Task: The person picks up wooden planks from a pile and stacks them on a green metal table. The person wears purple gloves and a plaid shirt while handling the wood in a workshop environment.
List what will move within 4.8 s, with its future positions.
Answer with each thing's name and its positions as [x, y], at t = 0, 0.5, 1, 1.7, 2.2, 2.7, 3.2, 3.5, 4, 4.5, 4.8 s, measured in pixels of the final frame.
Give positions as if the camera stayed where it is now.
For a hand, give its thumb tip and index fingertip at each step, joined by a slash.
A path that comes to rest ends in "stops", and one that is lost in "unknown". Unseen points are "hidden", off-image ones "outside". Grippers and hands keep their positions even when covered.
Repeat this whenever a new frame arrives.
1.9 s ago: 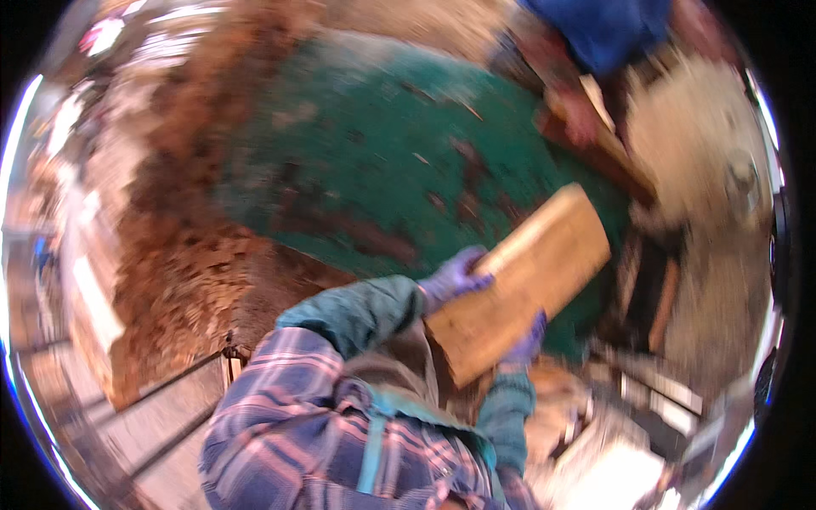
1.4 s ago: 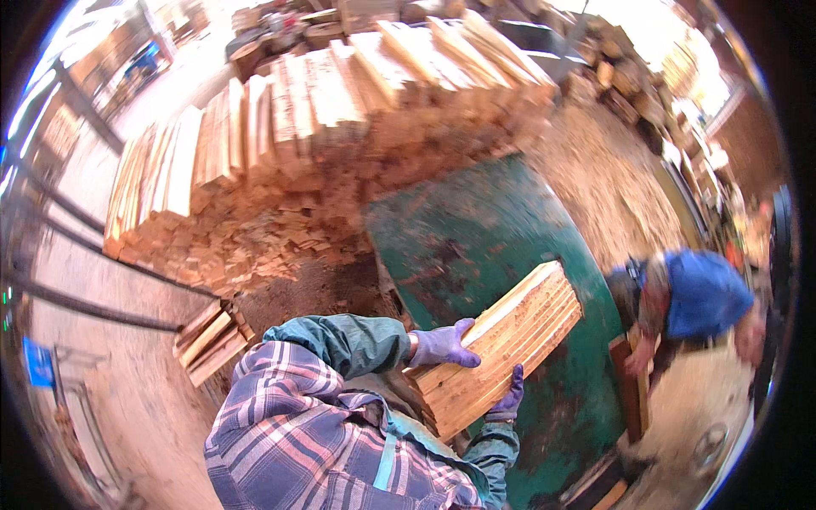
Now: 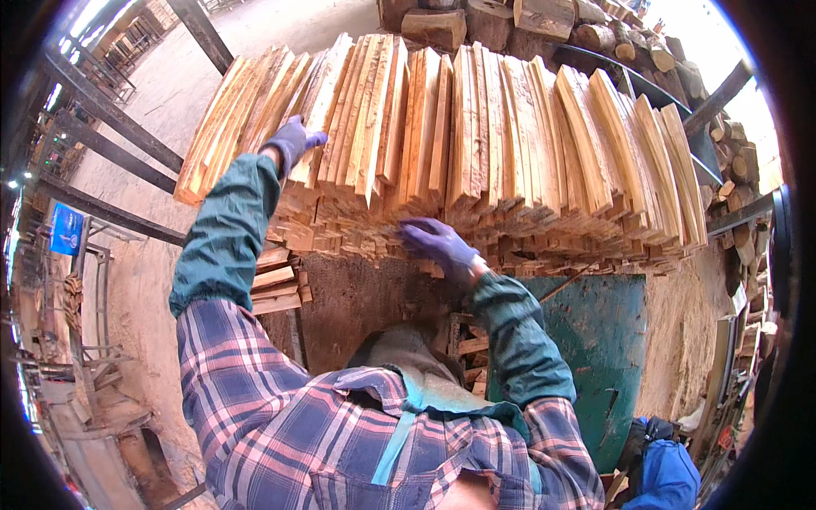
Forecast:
thin plank with bark edge: hidden hidden hidden hidden hidden hidden hidden hidden outside outside [521, 502]
left hand: [324, 135]/[301, 118] [544, 272]/[557, 272] [498, 458]/[529, 450] outside/[512, 509] outside outside [466, 495]/[468, 495] [477, 503]/[479, 502] outside outside/[530, 508] [468, 501]/[486, 489]
right hand: [410, 231]/[403, 225] [517, 354]/[513, 343] outside outside [445, 480]/[446, 481] outside [420, 498]/[420, 491] outside/[432, 502] outside outside outside

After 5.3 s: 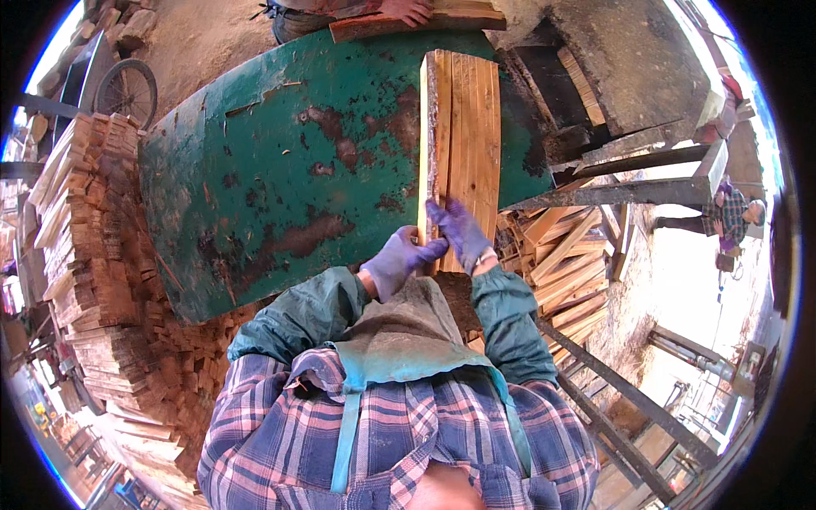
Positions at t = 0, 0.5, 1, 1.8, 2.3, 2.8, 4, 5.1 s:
bundle of sawn wooden planks: [469, 159] [454, 166] [454, 165] [453, 167] [239, 228] [114, 441] hidden hidden
thin plank with bark edge: [432, 156] [518, 255] [581, 285] hidden hidden hidden hidden hidden
single wooden plank: hidden hidden hidden [594, 132] hidden hidden [550, 142] [436, 259]
left hand: [446, 246]/[438, 239] [428, 190]/[415, 166] [425, 195]/[400, 160] [428, 195]/[411, 178] [246, 297]/[208, 279] [123, 436]/[128, 437] [404, 252]/[407, 241] [352, 279]/[356, 251]
right hand: [433, 204]/[441, 192] [500, 330]/[503, 314] [561, 303]/[564, 306] [487, 178]/[482, 167] [245, 202]/[241, 208] [101, 395]/[108, 393] [535, 157]/[523, 157] [457, 257]/[446, 248]

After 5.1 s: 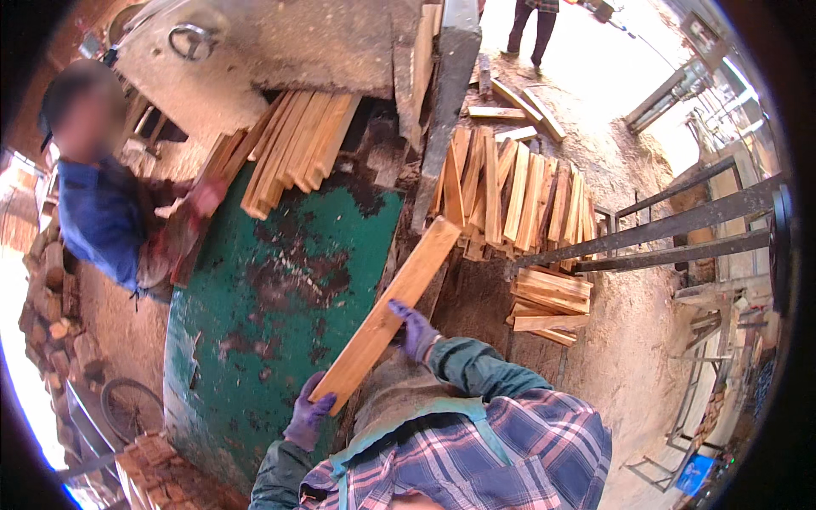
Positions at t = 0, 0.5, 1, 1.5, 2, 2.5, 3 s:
single wooden plank: [386, 314] [445, 175] hidden hidden hidden hidden hidden
bundle of uneven wooden planks: [300, 143] [300, 143] [287, 126] [270, 136] [266, 181] [271, 267] [137, 412]
left hand: [336, 393]/[326, 371] [353, 212]/[348, 196] [259, 155]/[252, 159] [272, 153]/[267, 159] [263, 211]/[267, 213] [307, 267]/[280, 264] [253, 424]/[196, 426]
right hand: [394, 298]/[387, 298] [488, 155]/[478, 166] [326, 152]/[326, 171] [332, 153]/[316, 169] [333, 176]/[348, 163] [349, 195]/[336, 207] [242, 291]/[230, 273]

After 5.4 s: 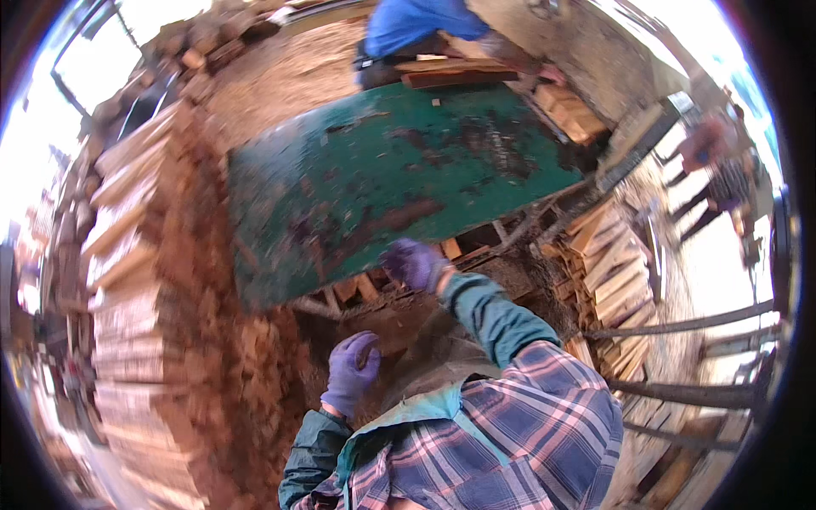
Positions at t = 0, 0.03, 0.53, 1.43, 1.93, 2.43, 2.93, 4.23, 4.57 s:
thick wooden plank: [588, 130] [588, 130] [579, 123] [607, 133] [668, 184] hidden hidden hidden hidden
bundle of sawn wooden planks: [564, 108] [564, 108] [564, 108] [564, 108] [564, 108] [564, 108] [547, 100] [530, 125] [531, 130]
left hand: [375, 351]/[375, 339] [374, 344]/[374, 332] [419, 261]/[415, 252] [535, 229]/[520, 217] [585, 235]/[585, 227] [492, 240]/[493, 236] [515, 121]/[511, 108] [521, 109]/[511, 106] [523, 106]/[516, 115]
right hand: [401, 245]/[392, 252] [430, 235]/[419, 241] [565, 148]/[561, 158] [473, 286]/[466, 281] [646, 236]/[642, 235] [559, 213]/[551, 215] [563, 147]/[562, 151] [539, 128]/[559, 142] [551, 133]/[564, 142]

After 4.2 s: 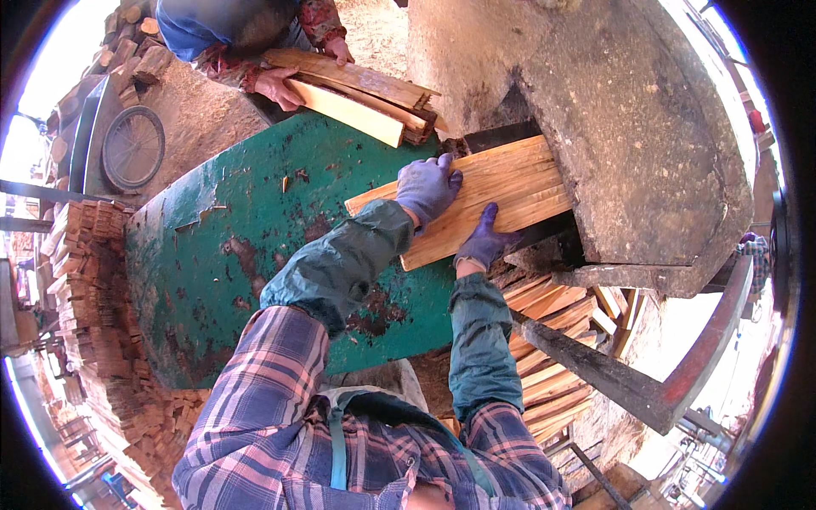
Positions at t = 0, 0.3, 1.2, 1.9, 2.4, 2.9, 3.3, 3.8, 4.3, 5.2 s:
bundle of sawn wooden planks: [472, 198] [471, 205] [281, 246] [170, 284] [120, 463] [156, 496] [158, 499] [157, 495] stops
pale flat wooden plank: hidden hidden hidden hidden hidden [160, 505] [158, 508] outside outside [122, 486]
left hand: [457, 175]/[446, 159] [466, 164]/[461, 165] [229, 324]/[213, 257] [190, 376]/[157, 347] [145, 493]/[133, 487] [146, 506]/[151, 504] [155, 506]/[157, 507] outside outside [163, 500]/[155, 502]
right hand: [488, 204]/[522, 223] [501, 224]/[527, 231] [341, 264]/[325, 242] [208, 278]/[209, 272] [116, 411]/[119, 415] [139, 483]/[132, 470] [142, 492]/[136, 479] [139, 487]/[134, 479] [132, 504]/[130, 494] [123, 483]/[116, 479]

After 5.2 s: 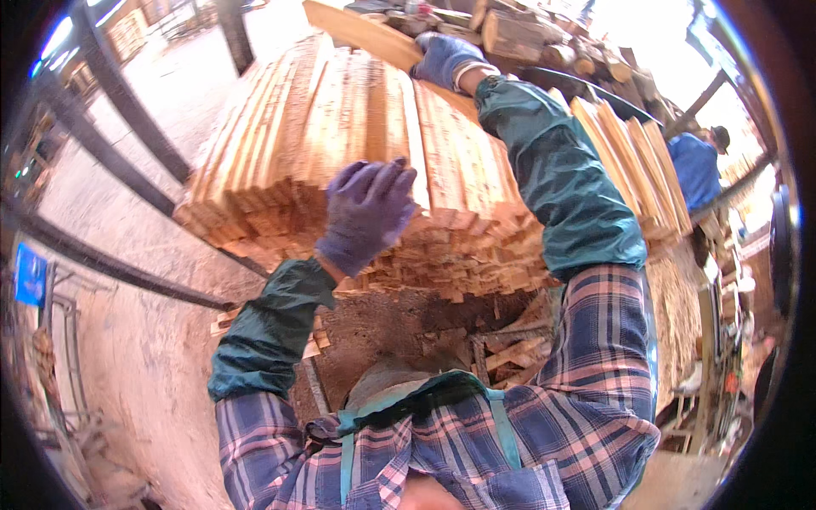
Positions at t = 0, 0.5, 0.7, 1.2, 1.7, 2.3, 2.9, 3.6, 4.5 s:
pale flat wooden plank: [402, 54] [422, 100] [429, 105] [424, 95] [579, 123] [552, 152] hidden hidden hidden
left hand: [410, 200]/[413, 173] [404, 194]/[408, 171] [407, 191]/[409, 169] [411, 189]/[412, 174] [406, 194]/[410, 178] [469, 239]/[480, 222] [561, 418]/[575, 417] [577, 455]/[592, 437] outside/[552, 505]
right hand: [415, 68]/[418, 51] [419, 117]/[424, 100] [439, 121]/[442, 93] [419, 91]/[428, 67] [565, 109]/[583, 90] [538, 166]/[541, 170] outside outside outside

